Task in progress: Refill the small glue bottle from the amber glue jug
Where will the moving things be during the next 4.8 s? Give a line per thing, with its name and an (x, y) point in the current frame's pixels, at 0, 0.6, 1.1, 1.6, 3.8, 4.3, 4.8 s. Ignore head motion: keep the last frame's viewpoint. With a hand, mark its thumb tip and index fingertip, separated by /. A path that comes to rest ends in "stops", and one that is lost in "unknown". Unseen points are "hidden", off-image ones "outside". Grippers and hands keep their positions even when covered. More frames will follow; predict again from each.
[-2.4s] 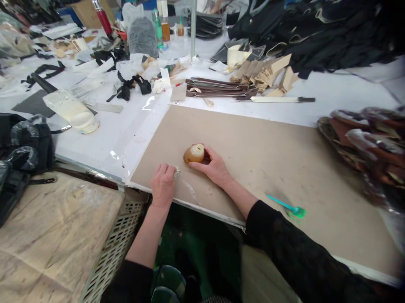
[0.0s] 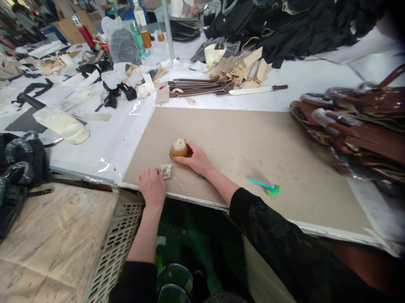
small amber glue bottle: (179, 150) (178, 152) (174, 156) (173, 157) (170, 151) (179, 145) (181, 141)
small soiled tissue wad: (166, 172) (192, 226) (188, 209) (190, 211) hidden hidden hidden
left hand: (162, 171)/(159, 173) (188, 226)/(190, 228) (184, 211)/(184, 211) (186, 206)/(188, 209) (166, 241)/(164, 237) unknown
right hand: (174, 159)/(178, 143) (174, 161)/(177, 144) (170, 163)/(174, 148) (169, 164)/(173, 150) (166, 159)/(171, 142) (172, 149)/(176, 133) (273, 169)/(267, 154)

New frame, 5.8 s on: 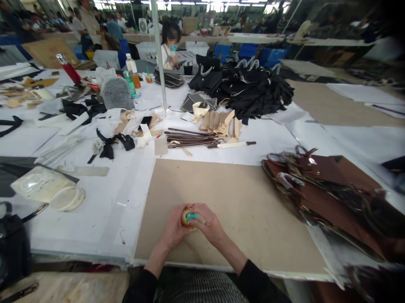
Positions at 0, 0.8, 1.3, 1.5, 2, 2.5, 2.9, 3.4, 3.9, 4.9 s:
small amber glue bottle: (188, 217) (186, 215) (190, 221) (193, 224) (200, 235) (200, 225) (221, 276) (229, 243) outside outside
teal and green nozzle cap: (191, 217) (188, 215) (188, 217) (190, 217) (205, 226) (202, 209) (219, 235) (223, 217) (251, 271) (293, 286)
right hand: (189, 220)/(187, 214) (183, 215)/(186, 211) (188, 224)/(186, 209) (193, 223)/(189, 216) (203, 242)/(200, 231) (204, 237)/(208, 210) outside/(223, 251) (227, 239)/(230, 230) unknown

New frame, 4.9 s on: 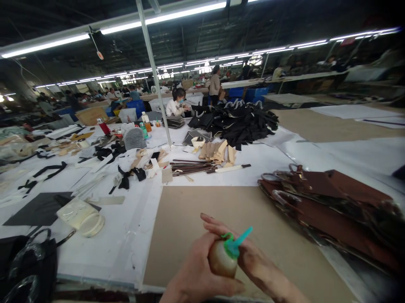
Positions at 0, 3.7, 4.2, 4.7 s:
small amber glue bottle: (222, 259) (208, 198) (240, 209) (273, 230)
teal and green nozzle cap: (234, 245) (213, 189) (237, 191) (271, 207)
larger crumpled white tissue: hidden (176, 192) (239, 210) (227, 220)
left hand: (241, 291)/(230, 242) (174, 189)/(174, 192) (237, 219)/(242, 208) (220, 227)/(230, 226)
right hand: (248, 250)/(211, 223) (206, 203)/(210, 191) (229, 216)/(233, 196) (267, 243)/(260, 219)

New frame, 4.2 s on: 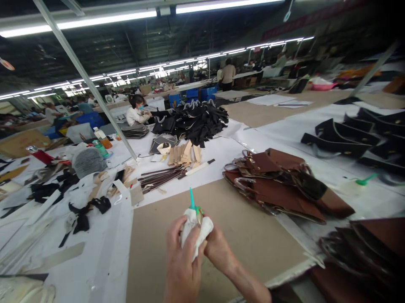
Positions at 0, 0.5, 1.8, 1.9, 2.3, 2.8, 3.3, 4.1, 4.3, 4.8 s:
small amber glue bottle: (198, 227) (227, 244) (215, 239) (214, 236) (212, 228) (218, 239) (220, 233) (217, 234) (225, 228) (216, 240)
teal and green nozzle cap: (193, 206) (222, 217) (215, 212) (216, 207) (216, 202) (216, 207) (221, 207) (217, 208) (227, 202) (215, 212)
larger crumpled white tissue: (196, 231) (190, 244) (202, 238) (209, 243) (193, 260) (196, 239) (220, 246) (214, 240) (227, 276) (211, 245)
left hand: (195, 243)/(197, 228) (183, 257)/(194, 250) (205, 245)/(203, 227) (213, 254)/(214, 238) (190, 258)/(193, 249) (196, 238)/(195, 227) (224, 262)/(231, 247) (219, 255)/(225, 239) (226, 285)/(234, 276) (216, 263)/(224, 248)
right hand: (187, 242)/(192, 212) (222, 267)/(217, 232) (213, 232)/(205, 222) (215, 227)/(206, 220) (231, 211)/(210, 209) (223, 232)/(213, 217) (224, 224)/(215, 216) (227, 223)/(215, 211) (238, 218)/(225, 205) (225, 232)/(216, 213)

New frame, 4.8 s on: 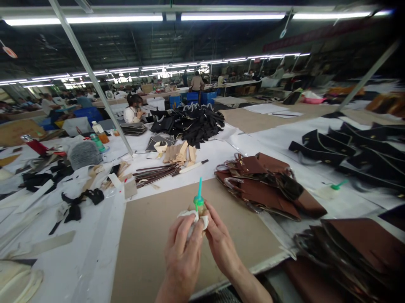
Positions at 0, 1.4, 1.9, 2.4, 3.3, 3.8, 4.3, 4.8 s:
small amber glue bottle: (198, 219) (198, 222) (199, 213) (197, 220) (196, 219) (190, 225) (174, 219) (172, 217)
teal and green nozzle cap: (199, 197) (198, 201) (204, 196) (197, 200) (197, 197) (180, 212) (170, 209) (171, 208)
larger crumpled white tissue: (193, 221) (187, 216) (194, 233) (183, 221) (182, 232) (186, 250) (167, 231) (163, 225)
left hand: (196, 235)/(203, 221) (183, 214)/(181, 212) (193, 233)/(195, 233) (184, 218)/(185, 217) (189, 225)/(181, 213) (199, 233)/(190, 214) (178, 222)/(168, 201) (172, 223)/(169, 200)
right hand: (206, 212)/(201, 199) (202, 215)/(199, 203) (204, 212)/(202, 202) (195, 219)/(196, 206) (208, 211)/(199, 201) (224, 206)/(201, 194) (219, 213)/(207, 211) (207, 221)/(204, 220)

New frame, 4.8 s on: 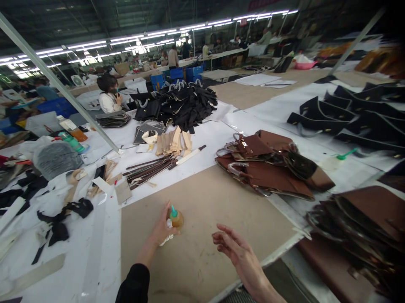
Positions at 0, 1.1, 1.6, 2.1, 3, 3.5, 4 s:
teal and green nozzle cap: (173, 211) (174, 222) stops
larger crumpled white tissue: (168, 235) (159, 265) (193, 277) (224, 293) (279, 292) outside outside
left hand: (178, 230)/(170, 203) (157, 238)/(152, 229) (196, 286)/(183, 254) (218, 301)/(214, 289) outside/(269, 282) unknown
right hand: (225, 232)/(218, 227) (182, 258)/(178, 243) (193, 278)/(186, 262) (218, 277)/(220, 276) unknown

